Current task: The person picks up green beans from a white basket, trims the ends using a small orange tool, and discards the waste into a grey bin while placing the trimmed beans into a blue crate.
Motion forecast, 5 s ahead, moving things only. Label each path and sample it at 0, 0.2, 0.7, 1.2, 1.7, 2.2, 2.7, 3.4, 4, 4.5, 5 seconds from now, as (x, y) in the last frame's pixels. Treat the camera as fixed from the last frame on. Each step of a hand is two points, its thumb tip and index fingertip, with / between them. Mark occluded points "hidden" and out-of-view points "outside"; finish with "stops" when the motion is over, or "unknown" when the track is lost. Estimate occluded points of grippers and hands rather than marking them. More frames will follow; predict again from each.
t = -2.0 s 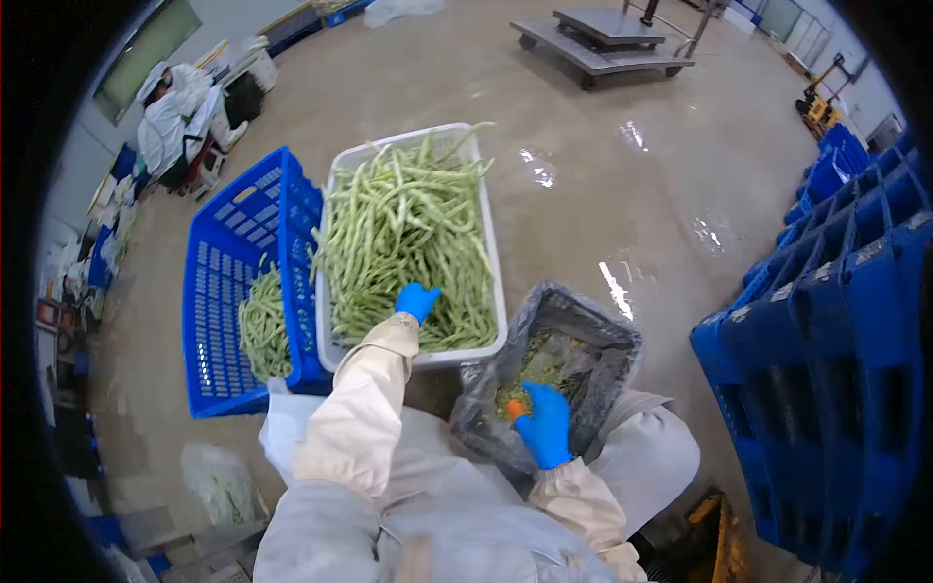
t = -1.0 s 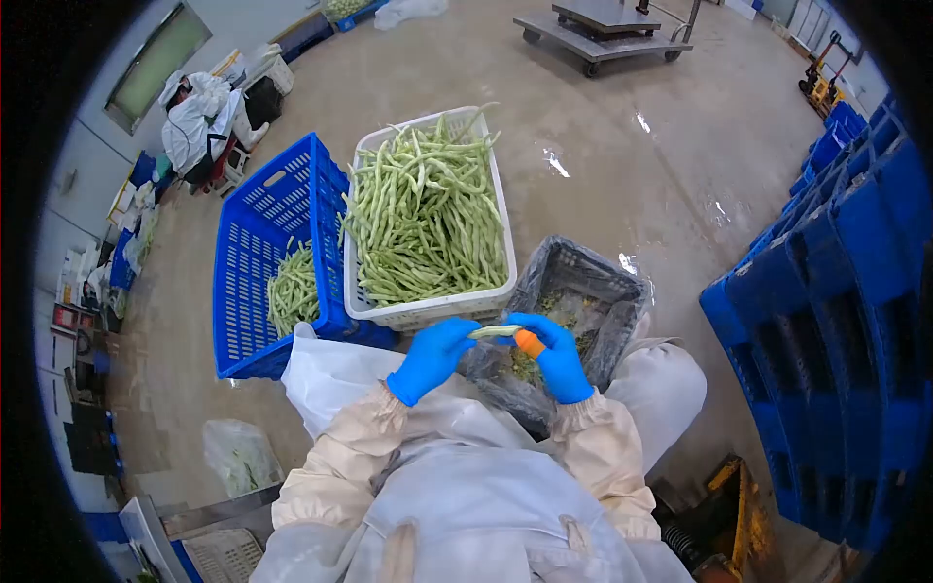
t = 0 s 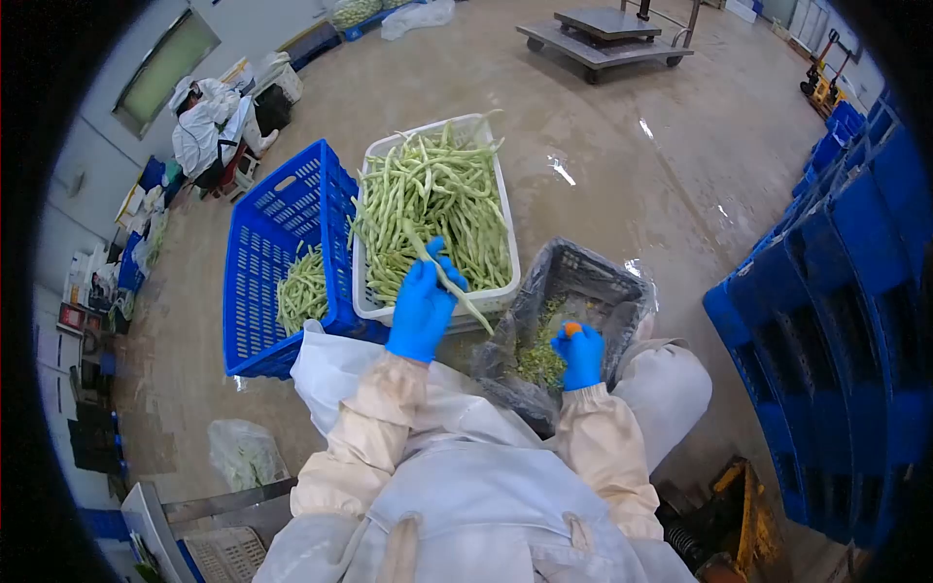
small orange trimming tool: (571, 331) (523, 341) (503, 350) (536, 338) (565, 326) (534, 321) (534, 325) (521, 340) (515, 339) (520, 340) (578, 318)
green bean: (448, 281) (453, 274) (477, 277) (515, 312) (275, 273) hidden hidden hidden hidden hidden hidden
green bean: hidden hidden hidden hidden hidden hidden (482, 298) (498, 320) (456, 298) (471, 307) (399, 303)
left hand: (434, 263)/(445, 247) (428, 246)/(448, 229) (465, 256)/(477, 243) (506, 319)/(507, 299) (324, 234)/(311, 225) (447, 237)/(438, 241) (476, 312)/(484, 294) (492, 328)/(502, 321) (434, 283)/(443, 275) (449, 295)/(454, 285) (396, 297)/(404, 285)
right hand: (557, 330)/(551, 326) (526, 331)/(520, 318) (500, 346)/(497, 345) (466, 369)/(461, 360) (565, 317)/(569, 317) (530, 317)/(532, 311) (529, 318)/(523, 304) (515, 333)/(507, 332) (512, 335)/(511, 316) (520, 333)/(519, 323) (575, 311)/(571, 309)

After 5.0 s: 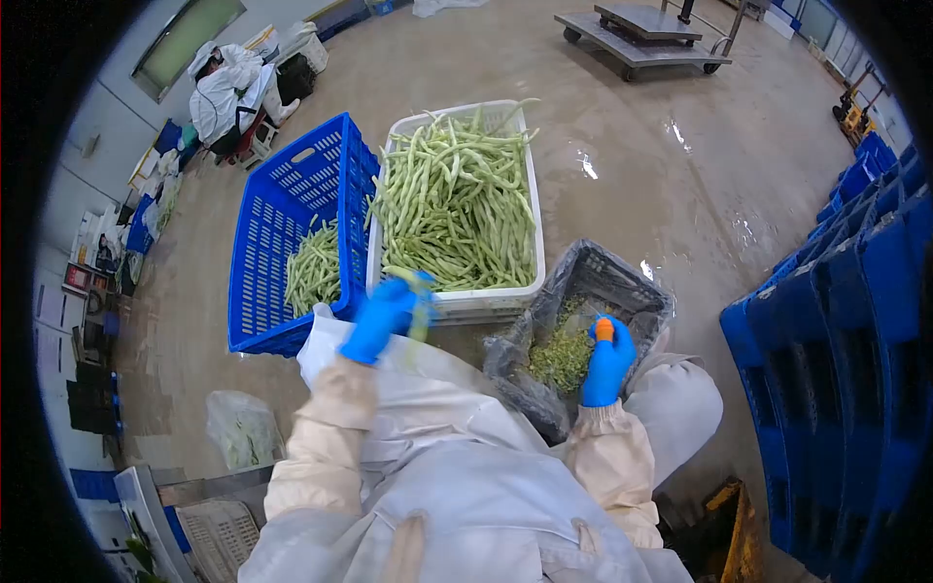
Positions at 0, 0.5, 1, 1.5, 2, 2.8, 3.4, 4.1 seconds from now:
small orange trimming tool: (604, 331) (566, 328) (561, 329) (539, 344) (606, 329) (559, 344) (554, 340) (540, 335)
green bean: hidden hidden (486, 249) (497, 297) (520, 293) (517, 317) (387, 285) hidden
left hand: (416, 292)/(425, 279) (468, 256)/(464, 252) (479, 244)/(480, 246) (499, 300)/(502, 303) (512, 318)/(505, 307) (491, 338)/(491, 327) (378, 274)/(386, 270) (498, 217)/(494, 220)
right hand: (602, 323)/(597, 320) (565, 328)/(569, 317) (558, 328)/(561, 318) (536, 335)/(537, 320) (604, 327)/(605, 321) (555, 337)/(556, 326) (549, 338)/(549, 339) (538, 330)/(547, 317)

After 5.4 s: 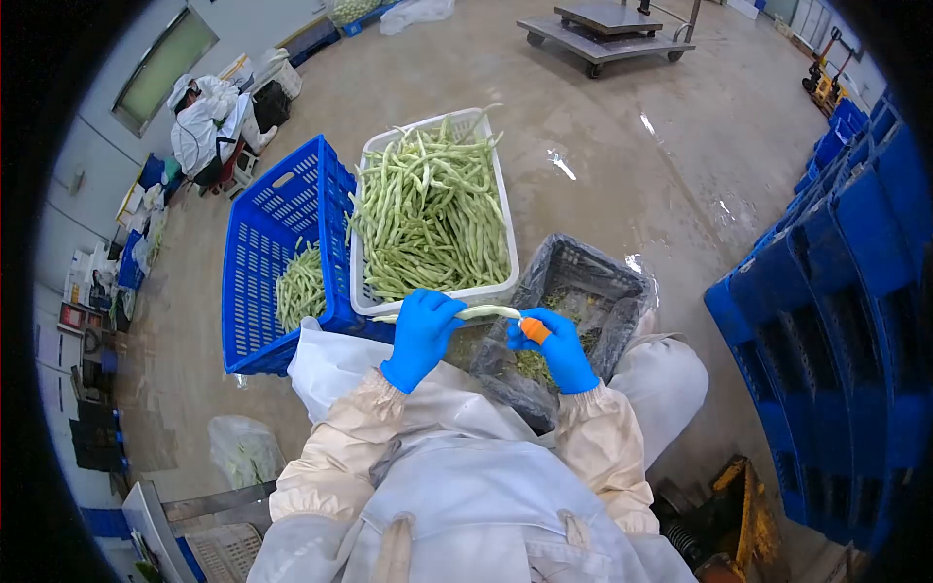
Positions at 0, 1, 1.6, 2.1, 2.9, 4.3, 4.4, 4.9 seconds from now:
small orange trimming tool: (534, 329) (506, 339) (475, 364) (572, 316) (535, 322) (499, 349) (488, 359) (555, 316)
green bean: (458, 313) (433, 261) (504, 281) (286, 242) hidden hidden hidden hidden
green bean: hidden hidden hidden hidden (419, 233) (455, 282) (465, 283) (482, 312)
left hand: (459, 322)/(460, 306) (412, 243)/(430, 228) (503, 287)/(505, 280) (293, 254)/(289, 249) (401, 235)/(401, 233) (452, 259)/(466, 261) (464, 261)/(475, 264) (472, 315)/(481, 314)
right hand: (526, 323)/(516, 320) (502, 330)/(494, 324) (478, 359)/(479, 351) (572, 312)/(568, 311) (531, 320)/(532, 309) (498, 343)/(497, 329) (489, 355)/(487, 342) (565, 310)/(568, 296)

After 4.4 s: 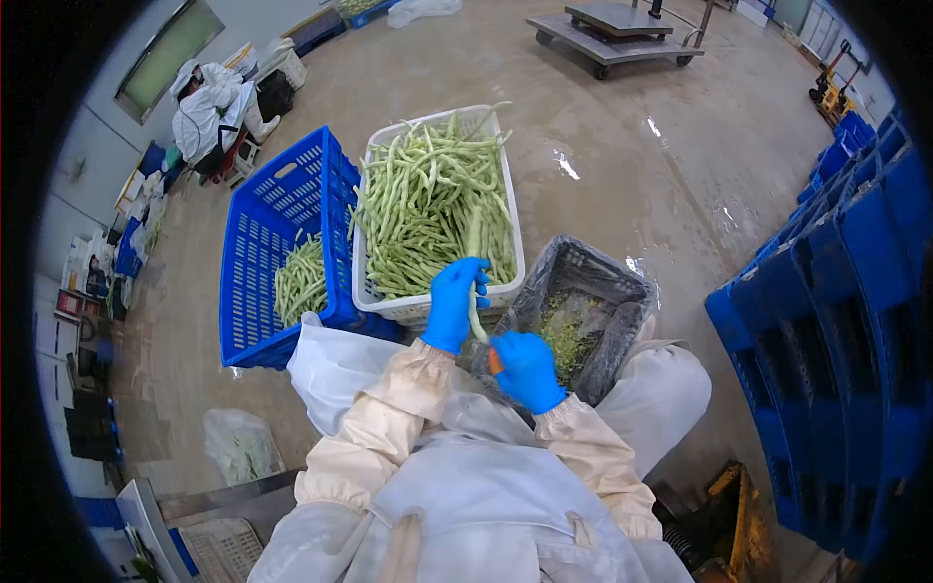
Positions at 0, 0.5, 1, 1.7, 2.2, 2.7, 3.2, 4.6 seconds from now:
small orange trimming tool: (494, 361) (562, 320) (533, 334) (485, 362) (503, 350) (518, 340) (529, 318) (527, 339)
green bean: (474, 284) (490, 314) (484, 323) (471, 335) (274, 259) hidden hidden hidden
green bean: hidden hidden hidden hidden hidden hidden (463, 281) (489, 274)
left hand: (474, 261)/(484, 265) (480, 317)/(488, 316) (479, 330)/(486, 332) (473, 326)/(484, 328) (316, 223)/(311, 216) (486, 233)/(476, 233) (437, 302)/(437, 293) (492, 282)/(497, 268)
right hand: (496, 357)/(494, 344) (573, 314)/(577, 300) (528, 329)/(526, 313) (482, 354)/(474, 356) (553, 340)/(558, 339) (518, 338)/(524, 329) (528, 308)/(531, 294) (523, 331)/(512, 328)

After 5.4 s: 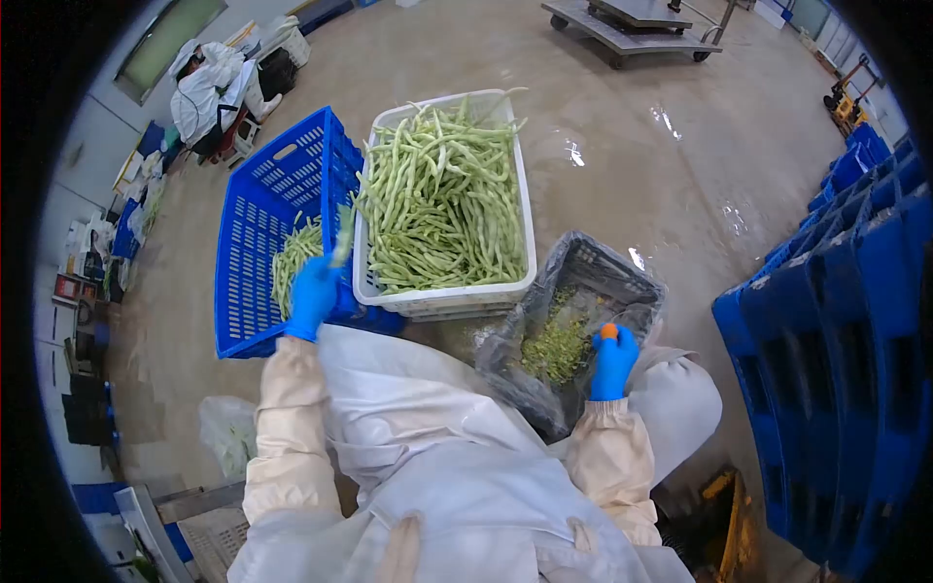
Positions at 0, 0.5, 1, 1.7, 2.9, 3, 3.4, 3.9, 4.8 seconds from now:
small orange trimming tool: (608, 332) (545, 337) (547, 326) (540, 351) (530, 347) (511, 358) (595, 326) (547, 332) (548, 339)
green bean: hidden hidden (456, 255) (477, 322) (496, 284) (506, 285) (384, 267) hidden hidden
left hand: (334, 272)/(331, 259) (484, 239)/(479, 243) (444, 263)/(444, 265) (482, 331)/(489, 318) (491, 263)/(501, 253) (507, 273)/(517, 267) (376, 279)/(379, 270) (488, 242)/(481, 236) (479, 308)/(488, 289)
right hand: (606, 328)/(604, 328) (545, 334)/(557, 326) (544, 319)/(547, 307) (536, 343)/(522, 339) (524, 343)/(518, 339) (511, 353)/(514, 347) (587, 318)/(584, 315) (546, 332)/(551, 315) (543, 328)/(537, 315)

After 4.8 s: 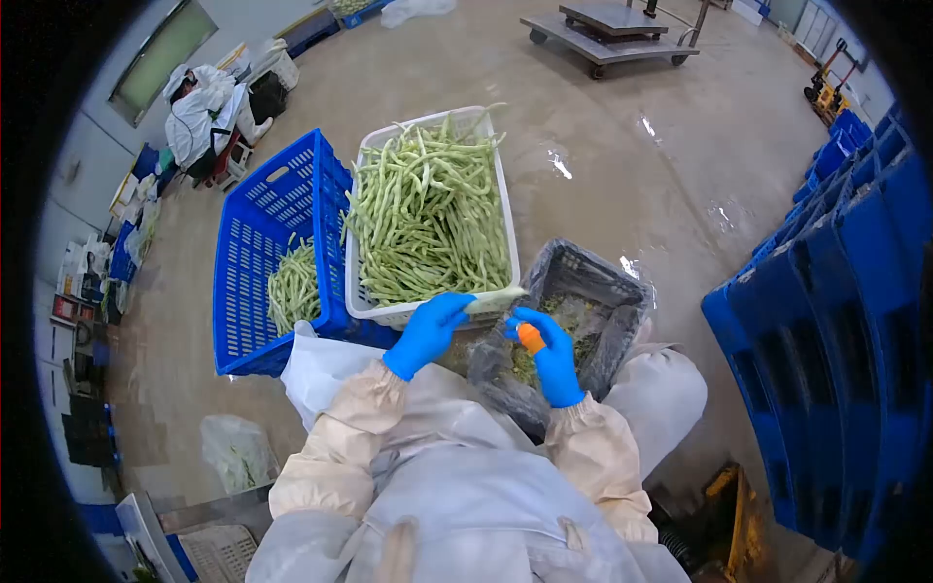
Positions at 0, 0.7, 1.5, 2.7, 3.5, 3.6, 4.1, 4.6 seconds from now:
small orange trimming tool: (529, 338) (533, 348) (507, 355) (558, 333) (536, 335) (534, 342) (540, 343) (596, 321)
green bean: (487, 299) (484, 326) (444, 277) hidden hidden hidden hidden hidden
green bean: hidden hidden hidden hidden (499, 300) (497, 310) (495, 319) (410, 266)
left hand: (463, 313)/(470, 295) (470, 337)/(483, 320) (431, 262)/(443, 243) (390, 240)/(383, 228) (482, 302)/(490, 291) (479, 313)/(486, 302) (491, 332)/(492, 320) (374, 237)/(379, 239)
right hand: (524, 327)/(518, 316) (524, 338)/(514, 338) (502, 345)/(490, 338) (566, 320)/(571, 318) (531, 326)/(521, 317) (528, 335)/(516, 327) (530, 335)/(516, 335) (588, 322)/(580, 317)

